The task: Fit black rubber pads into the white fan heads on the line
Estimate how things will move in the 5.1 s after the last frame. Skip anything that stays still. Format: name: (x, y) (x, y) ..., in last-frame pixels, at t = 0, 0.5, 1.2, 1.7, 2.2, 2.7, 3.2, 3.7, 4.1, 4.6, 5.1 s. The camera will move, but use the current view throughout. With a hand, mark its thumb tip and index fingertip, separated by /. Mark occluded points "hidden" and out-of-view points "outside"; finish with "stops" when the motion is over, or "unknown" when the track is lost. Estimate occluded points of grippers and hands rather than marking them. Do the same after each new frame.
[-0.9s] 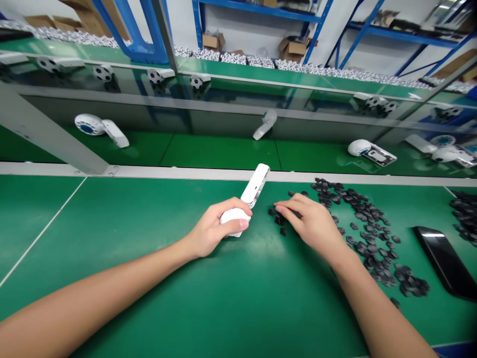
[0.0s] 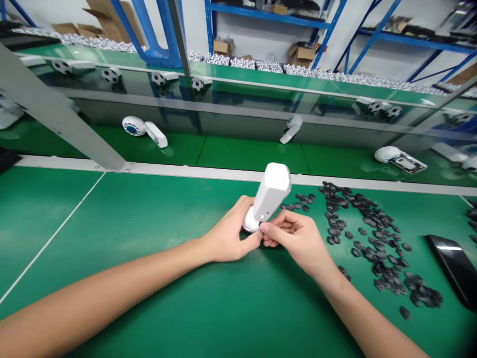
white handheld fan: (267, 199) (271, 201) (271, 94) (310, 136) stops
white handheld fan: (145, 129) (145, 129) (145, 129) (191, 132) (184, 118) (194, 120) (219, 132) (247, 240) (254, 238) (248, 235) (239, 232)
black rubber pad: hidden hidden hidden hidden hidden hidden hidden (281, 199) (264, 214) (263, 214) (258, 210)
left hand: (263, 235)/(265, 213) (277, 242)/(268, 218) (239, 131)/(230, 128) (205, 136)/(191, 116) (191, 134)/(178, 119) (197, 133)/(187, 124) (221, 138)/(209, 120) (253, 192)/(252, 191) (261, 200)/(260, 191) (275, 220)/(263, 196) (268, 211)/(262, 199)
right hand: (259, 230)/(267, 232) (262, 227)/(270, 240) (288, 215)/(282, 212) (289, 218)/(281, 217) (283, 208)/(273, 207) (284, 204)/(280, 203) (289, 194)/(283, 199) (287, 197)/(281, 201) (264, 217)/(267, 222) (270, 215)/(272, 224) (296, 205)/(287, 205)

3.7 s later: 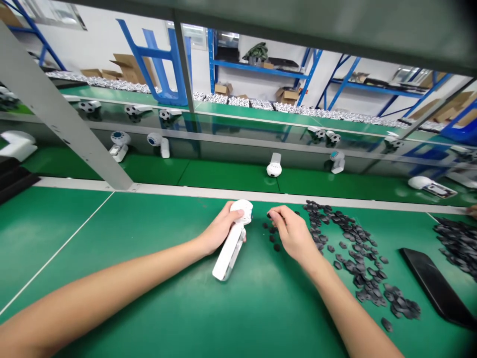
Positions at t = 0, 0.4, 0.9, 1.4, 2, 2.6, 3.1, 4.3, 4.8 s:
white handheld fan: (233, 239) (240, 240) (237, 241) (230, 238) (235, 231) (248, 220) (253, 225) (243, 215) (246, 212)
black rubber pad: (269, 215) (254, 228) (253, 228) (248, 223) (242, 218) hidden hidden hidden hidden
left hand: (244, 208)/(244, 208) (251, 214)/(251, 208) (262, 232)/(253, 212) (256, 223)/(252, 215) (242, 204)/(247, 207) (263, 249)/(252, 202) (268, 257)/(257, 209) (254, 237)/(250, 199) (255, 236)/(255, 206)
right hand: (273, 213)/(269, 217) (254, 230)/(256, 235) (259, 229)/(261, 237) (281, 220)/(275, 221) (271, 221)/(267, 223) (256, 234)/(262, 237) (256, 239)/(266, 221) (275, 222)/(273, 226) (260, 235)/(265, 240)

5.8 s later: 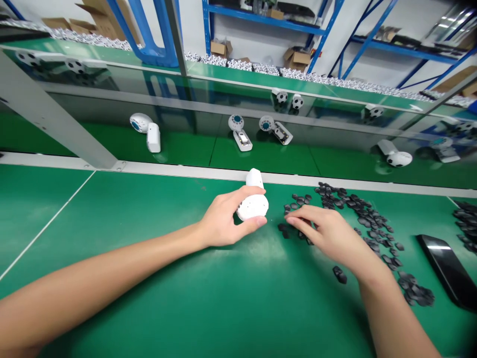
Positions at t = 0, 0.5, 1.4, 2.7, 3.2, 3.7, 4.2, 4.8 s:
white handheld fan: (253, 198) (244, 192) (263, 196) (261, 195) (263, 189) (274, 196) (280, 208) (270, 196)
black rubber pad: hidden (284, 234) (266, 231) hidden hidden hidden hidden hidden
left hand: (263, 222)/(263, 195) (258, 206)/(254, 186) (274, 254)/(275, 220) (263, 233)/(261, 188) (262, 227)/(262, 199) (266, 235)/(268, 204) (276, 244)/(271, 212) (268, 224)/(263, 213)
right hand: (291, 220)/(286, 224) (282, 227)/(284, 227) (263, 236)/(270, 244) (295, 198)/(296, 206) (274, 220)/(268, 216) (269, 226)/(272, 231) (262, 229)/(263, 232) (275, 217)/(266, 230)

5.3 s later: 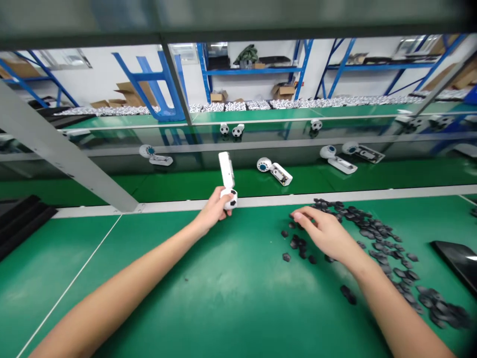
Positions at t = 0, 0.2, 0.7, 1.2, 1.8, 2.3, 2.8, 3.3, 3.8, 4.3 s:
white handheld fan: (228, 181) (235, 177) (279, 177) stops
white handheld fan: (274, 170) (274, 170) (281, 168) (295, 171) (253, 208) (240, 231) (253, 258) (247, 237) (250, 235) (245, 232)
left hand: (230, 192)/(230, 191) (235, 182)/(226, 174) (279, 164)/(275, 160) (291, 163)/(286, 161) (269, 213)/(282, 197) (257, 252)/(248, 219) (262, 278)/(260, 239) (256, 256)/(254, 252) (255, 251)/(253, 251) (251, 236)/(250, 242)
right hand: (297, 215)/(293, 218) (300, 215)/(295, 217) (289, 225)/(287, 222) (291, 236)/(285, 232) (295, 243)/(287, 238) (298, 240)/(290, 239) (291, 224)/(284, 222) (299, 242)/(289, 235) (302, 238)/(298, 238) (266, 240)/(263, 237)

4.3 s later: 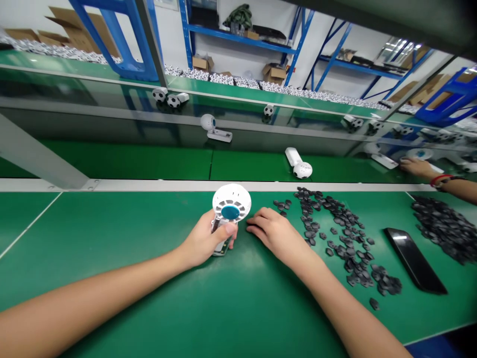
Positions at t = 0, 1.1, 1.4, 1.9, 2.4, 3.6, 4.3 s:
right hand: (250, 227)/(246, 224) (275, 227)/(276, 228) (287, 217)/(284, 221) (291, 223)/(291, 229) (283, 224)/(279, 224) (282, 207)/(282, 206) (293, 202)/(289, 200)

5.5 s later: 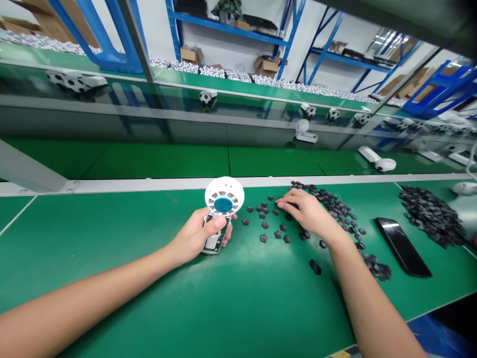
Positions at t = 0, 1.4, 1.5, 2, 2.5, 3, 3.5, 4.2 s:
white handheld fan: (221, 214) (215, 238) (215, 241) (219, 245) (213, 243) (209, 233) (212, 233) (230, 230)
black rubber pad: hidden (240, 220) (231, 223) (235, 221) (228, 216) (222, 210) hidden hidden
black rubber pad: hidden hidden hidden hidden hidden hidden (252, 221) (245, 242)
left hand: (226, 217)/(234, 220) (222, 194)/(229, 197) (225, 198)/(231, 203) (246, 224)/(235, 206) (236, 214)/(233, 203) (219, 191)/(228, 199) (224, 203)/(228, 192) (250, 260)/(239, 206)
right hand: (280, 204)/(275, 206) (240, 222)/(245, 225) (233, 224)/(237, 228) (240, 223)/(245, 230) (262, 212)/(257, 212) (249, 217)/(249, 222) (254, 222)/(255, 226) (236, 250)/(249, 258)

